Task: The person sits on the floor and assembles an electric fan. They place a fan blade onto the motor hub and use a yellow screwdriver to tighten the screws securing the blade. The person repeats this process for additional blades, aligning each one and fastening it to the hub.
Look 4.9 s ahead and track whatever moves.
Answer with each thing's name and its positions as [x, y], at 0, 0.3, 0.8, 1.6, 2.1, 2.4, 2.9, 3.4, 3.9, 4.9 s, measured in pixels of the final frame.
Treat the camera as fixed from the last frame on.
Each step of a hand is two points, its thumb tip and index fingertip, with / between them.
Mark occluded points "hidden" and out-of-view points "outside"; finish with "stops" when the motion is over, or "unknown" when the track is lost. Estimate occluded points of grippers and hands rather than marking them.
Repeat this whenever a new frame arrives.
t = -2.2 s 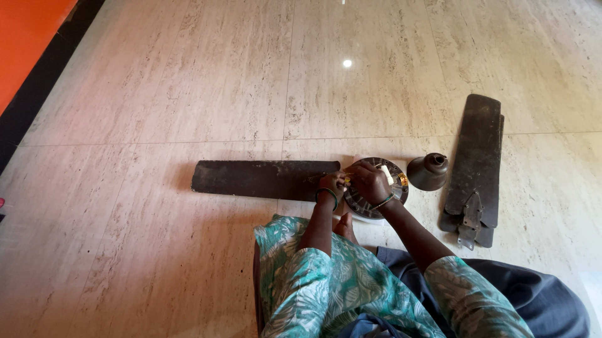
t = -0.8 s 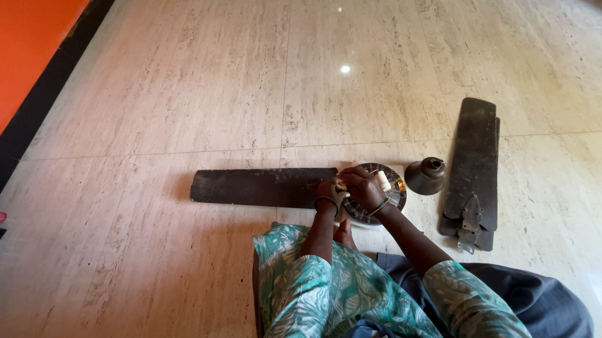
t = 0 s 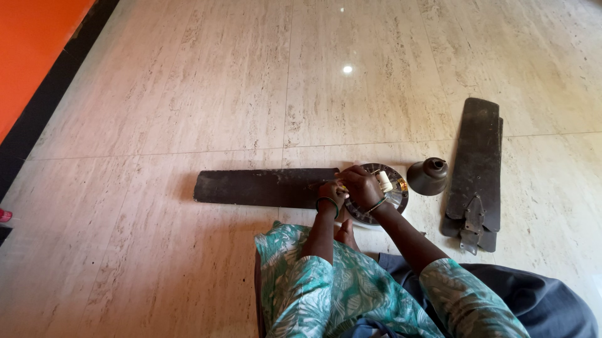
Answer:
yellow screwdriver: [340, 184] [343, 185] [344, 180] [347, 180] [346, 184] [346, 183] [348, 183] [358, 177] [400, 223] [395, 246]
left hand: [346, 192]/[343, 185] [349, 195]/[345, 184] [343, 193]/[344, 183] [346, 192]/[345, 182] [343, 193]/[345, 185] [343, 193]/[344, 186] [348, 194]/[346, 185] [347, 193]/[345, 186] [342, 175]/[339, 172] [342, 190]/[342, 185]
right hand: [342, 182]/[338, 174] [345, 180]/[339, 171] [343, 180]/[343, 171] [347, 178]/[351, 171] [350, 180]/[345, 170] [351, 179]/[345, 170] [352, 178]/[348, 169] [360, 176]/[361, 165] [403, 224]/[411, 212] [398, 246]/[400, 232]

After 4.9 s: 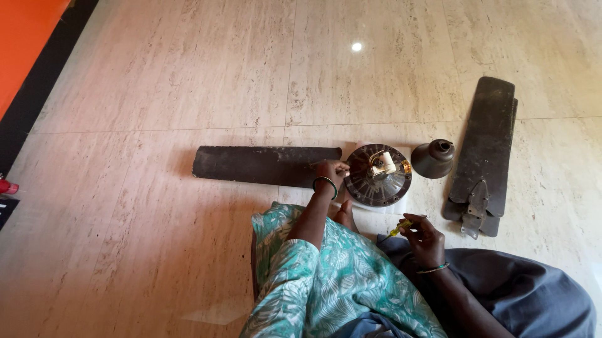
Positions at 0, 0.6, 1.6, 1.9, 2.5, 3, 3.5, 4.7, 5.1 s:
yellow screwdriver: [399, 229] [396, 229] [356, 157] [353, 157] [351, 162] [351, 162] [348, 161] [394, 189] [444, 231]
left hand: [347, 172]/[347, 167] [343, 178]/[344, 175] [347, 177]/[346, 173] [343, 174]/[343, 165] [345, 176]/[343, 160] [344, 176]/[346, 161] [346, 175]/[345, 162] [349, 183]/[349, 170] [344, 184]/[341, 175]
right hand: [402, 229]/[405, 215] [398, 229]/[402, 215] [361, 156]/[359, 144] [359, 157]/[357, 144] [355, 163]/[348, 152] [354, 164]/[347, 154] [351, 163]/[347, 150] [407, 184]/[406, 178] [460, 219]/[455, 216]

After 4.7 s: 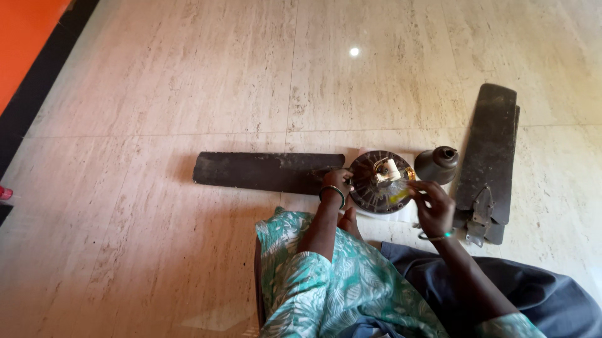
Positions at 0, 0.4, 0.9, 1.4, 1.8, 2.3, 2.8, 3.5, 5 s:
yellow screwdriver: [399, 196] [446, 239] [425, 259] [422, 263] [402, 220] [403, 230] [405, 234] [399, 230] [353, 171]
small metal screw: hidden hidden hidden [412, 226] [387, 213] [385, 214] [366, 199] [343, 180] hidden
left hand: [351, 189]/[351, 176] [346, 190]/[343, 181] [341, 188]/[341, 182] [346, 180]/[342, 175] [384, 214]/[383, 210] [378, 219]/[379, 212] [330, 164]/[328, 160] [342, 183]/[342, 179] [343, 181]/[342, 169]
right hand: [412, 192]/[411, 186] [462, 227]/[457, 224] [425, 225]/[424, 220] [416, 228]/[414, 224] [385, 219]/[388, 212] [392, 229]/[396, 211] [403, 238]/[404, 227] [393, 234]/[394, 223] [356, 172]/[350, 155]

